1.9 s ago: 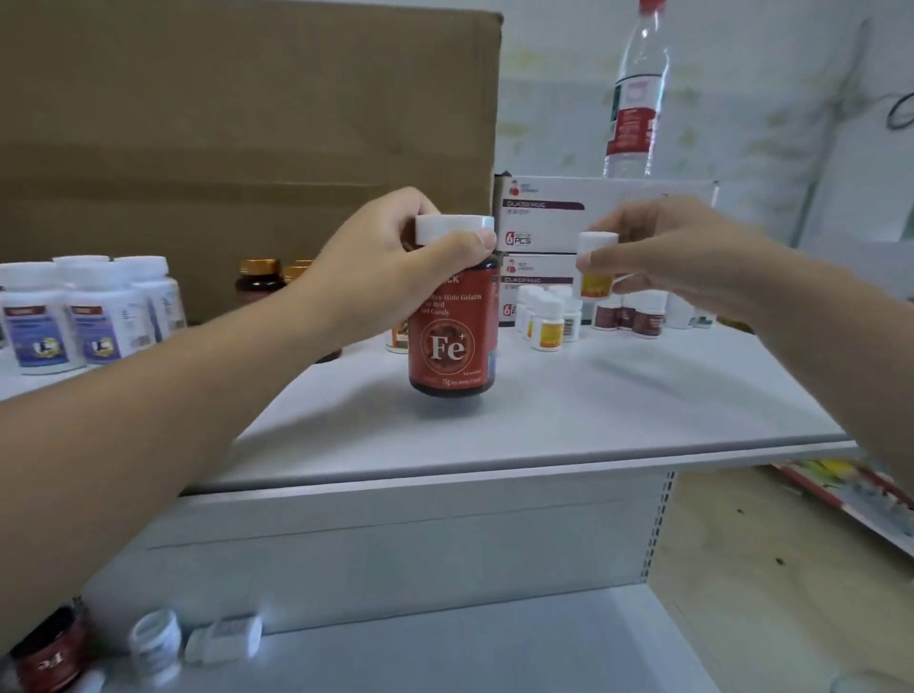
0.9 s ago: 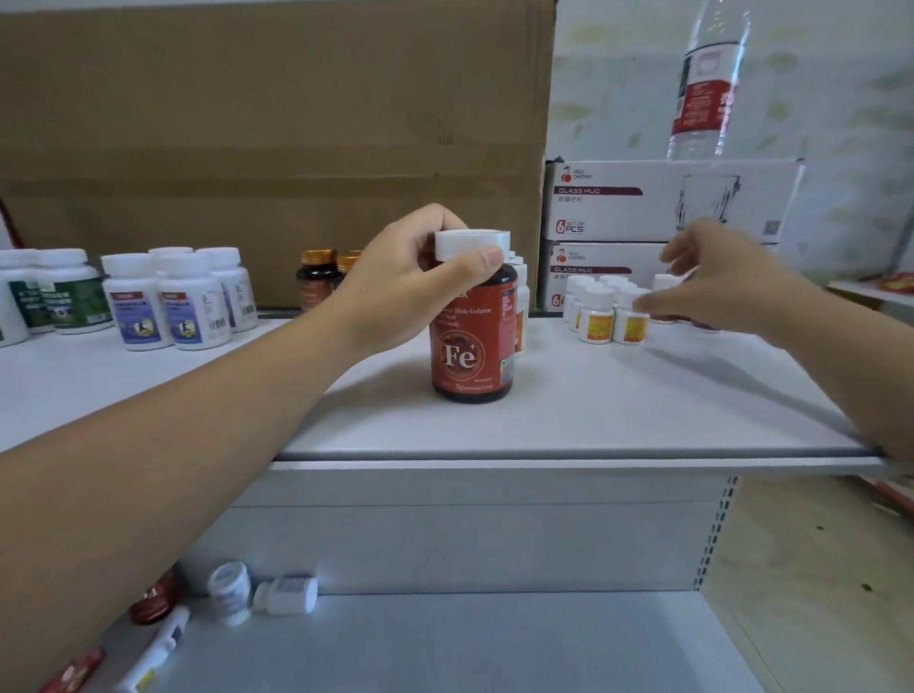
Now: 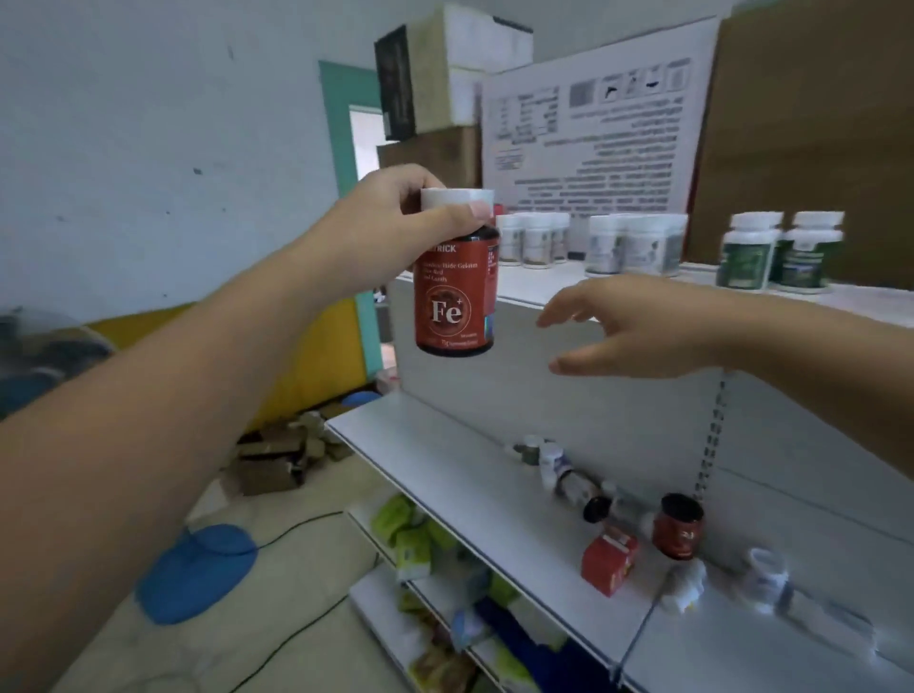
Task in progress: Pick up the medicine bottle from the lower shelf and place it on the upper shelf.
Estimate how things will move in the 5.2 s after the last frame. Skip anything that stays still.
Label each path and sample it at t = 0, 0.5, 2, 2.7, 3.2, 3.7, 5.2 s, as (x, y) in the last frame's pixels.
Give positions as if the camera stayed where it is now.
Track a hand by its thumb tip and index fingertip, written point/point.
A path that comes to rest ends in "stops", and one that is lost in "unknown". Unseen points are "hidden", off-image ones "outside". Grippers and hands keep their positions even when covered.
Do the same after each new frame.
red Fe supplement bottle with white cap: (456, 273) (274, 247) (345, 223) (352, 224) (308, 219) hidden hidden
white bottle with green label: (531, 450) (531, 450) (531, 450) (531, 450) (531, 450) (531, 450) (489, 432)
white bottle with blue label: (553, 463) (553, 463) (553, 463) (553, 463) (553, 463) (553, 463) (527, 436)
left hand: (487, 200)/(463, 214) (277, 204)/(270, 217) (350, 204)/(357, 209) (353, 204)/(360, 205) (311, 244)/(318, 242) (357, 354)/(367, 350) (487, 417)/(496, 425)
right hand: (541, 363)/(528, 319) (348, 293)/(339, 266) (326, 251)/(328, 249) (327, 251)/(337, 249) (350, 250)/(352, 255) (405, 393)/(417, 391) (526, 430)/(523, 425)

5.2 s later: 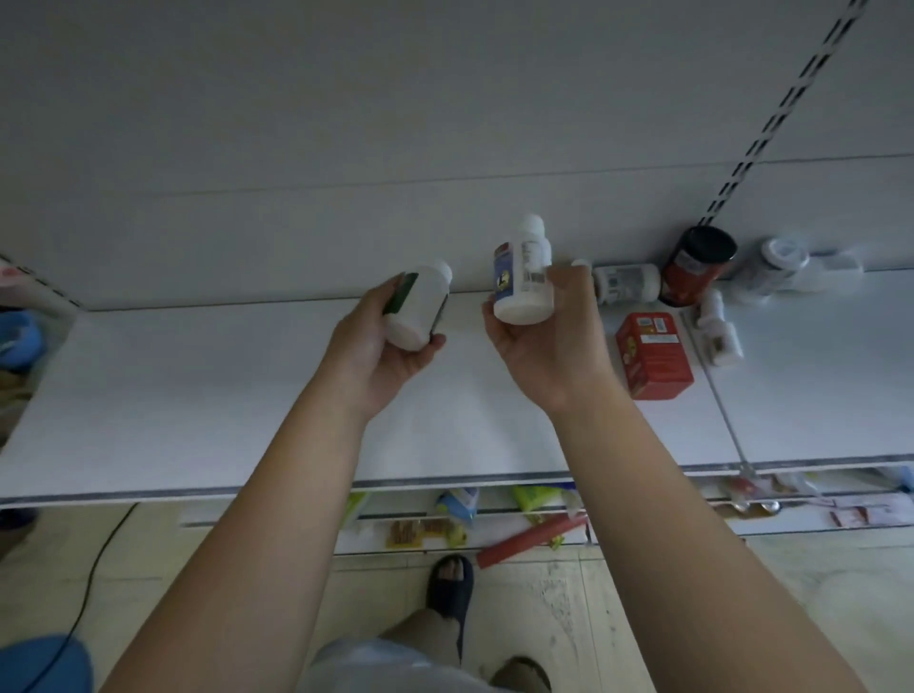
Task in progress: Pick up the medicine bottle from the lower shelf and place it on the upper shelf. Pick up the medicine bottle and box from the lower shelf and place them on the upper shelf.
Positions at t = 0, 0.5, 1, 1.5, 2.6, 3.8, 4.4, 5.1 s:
white bottle with green label: (417, 306) (466, 329) hidden hidden hidden hidden outside outside
white bottle with blue label: (523, 277) (665, 321) hidden hidden hidden hidden hidden hidden
left hand: (404, 283)/(426, 286) (502, 260)/(512, 270) unknown
right hand: (535, 271)/(506, 262) (691, 294)/(606, 295) unknown

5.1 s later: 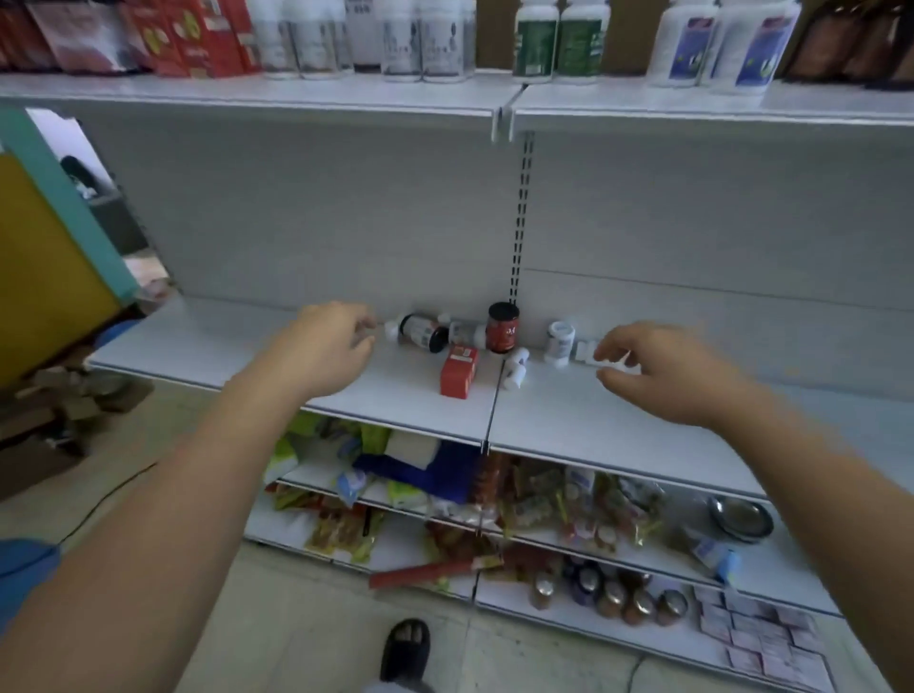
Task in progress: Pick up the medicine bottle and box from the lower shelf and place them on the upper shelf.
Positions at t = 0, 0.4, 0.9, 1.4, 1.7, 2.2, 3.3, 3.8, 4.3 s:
small white bottle with green label: (391, 332) (391, 332) (394, 333) (357, 325) (339, 293) (207, 176) outside outside (45, 53)
dark bottle with white and pink label: (423, 332) (423, 332) (406, 320) (412, 322) (397, 294) (251, 107) outside (7, 18) outside
left hand: (368, 334)/(371, 322) (344, 340)/(349, 330) (397, 341)/(396, 325) (357, 318)/(363, 306) (337, 276)/(350, 269) (213, 152)/(226, 131) outside outside (55, 38)/(57, 31)
right hand: (598, 368)/(594, 356) (463, 345)/(461, 341) (412, 344)/(416, 317) (410, 316)/(411, 317) (395, 267)/(390, 285) (253, 90)/(254, 88) outside (26, 50)/(64, 3) (97, 74)/(113, 67)

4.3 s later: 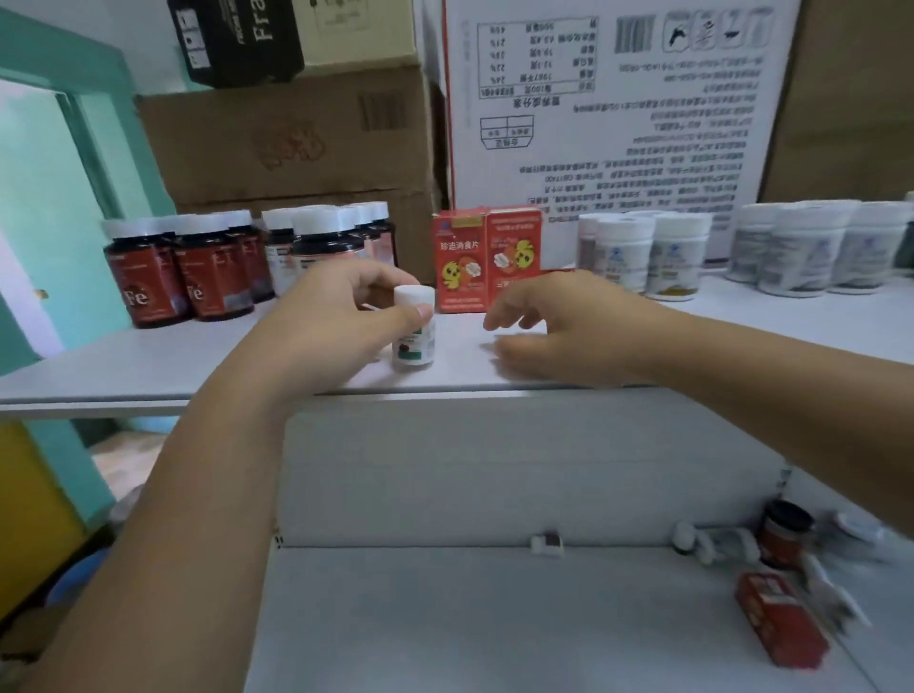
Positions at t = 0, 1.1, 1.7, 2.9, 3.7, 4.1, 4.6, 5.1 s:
small white bottle with green label: (414, 326) outside outside outside outside hidden hidden hidden
left hand: (430, 303)/(428, 293) outside outside outside outside outside outside outside
right hand: (487, 344)/(478, 326) outside outside outside outside outside outside outside

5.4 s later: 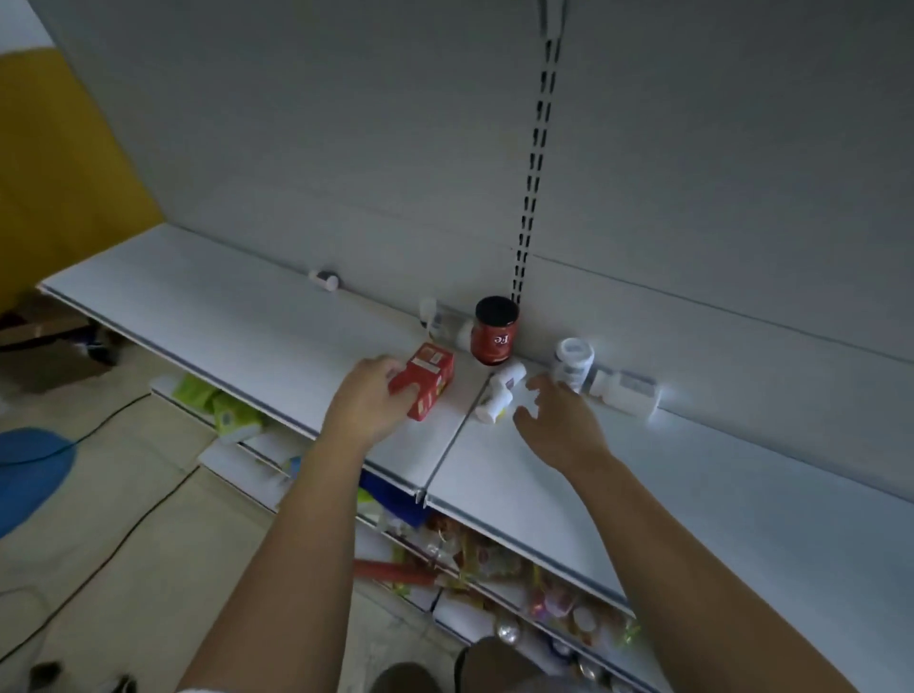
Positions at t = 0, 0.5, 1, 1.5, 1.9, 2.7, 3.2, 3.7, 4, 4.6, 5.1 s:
red medicine box with yellow cartoon: (424, 379) (426, 384) (375, 332) (233, 312) hidden hidden hidden hidden hidden hidden hidden
small white bottle with yellow label: (493, 406) (496, 402) (453, 353) (446, 314) hidden hidden hidden hidden hidden hidden hidden
left hand: (415, 389)/(406, 376) (426, 382)/(423, 382) (299, 281)/(369, 310) unknown
right hand: (520, 408)/(529, 385) (489, 402)/(490, 401) (458, 327)/(417, 311) (360, 157)/(374, 196) unknown

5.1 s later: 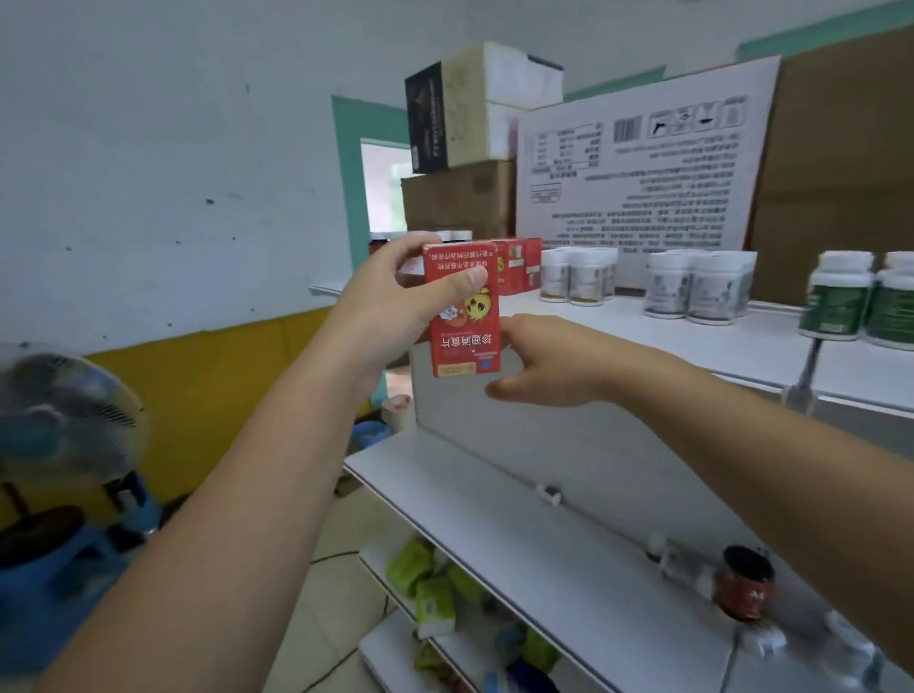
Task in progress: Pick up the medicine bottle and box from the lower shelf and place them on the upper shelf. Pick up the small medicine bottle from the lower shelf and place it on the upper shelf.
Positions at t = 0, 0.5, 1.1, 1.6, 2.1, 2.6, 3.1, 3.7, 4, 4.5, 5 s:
red medicine box with yellow cartoon: (463, 309) (416, 259) (437, 264) (449, 269) (455, 270) (456, 268) (458, 268) (458, 268) hidden hidden hidden
small white bottle with brown label: (656, 547) (656, 547) (656, 547) (656, 547) (656, 547) (656, 547) (656, 547) (656, 547) (656, 547) (654, 545) (628, 535)
left hand: (482, 261)/(450, 237) (422, 232)/(412, 221) (445, 248)/(449, 237) (454, 257)/(461, 250) (459, 275)/(464, 257) (457, 281)/(464, 270) (423, 302)/(437, 295) (460, 453)/(466, 444) (476, 495)/(482, 487) (543, 500)/(538, 481) (558, 499)/(550, 497)
right hand: (481, 387)/(468, 337) (448, 306)/(452, 281) (457, 301)/(465, 297) (458, 303)/(464, 296) (460, 303)/(464, 297) (457, 300)/(471, 298) (516, 312)/(523, 309) (647, 583)/(671, 570) (610, 602)/(629, 586) (629, 538)/(649, 526) (610, 518)/(627, 514)

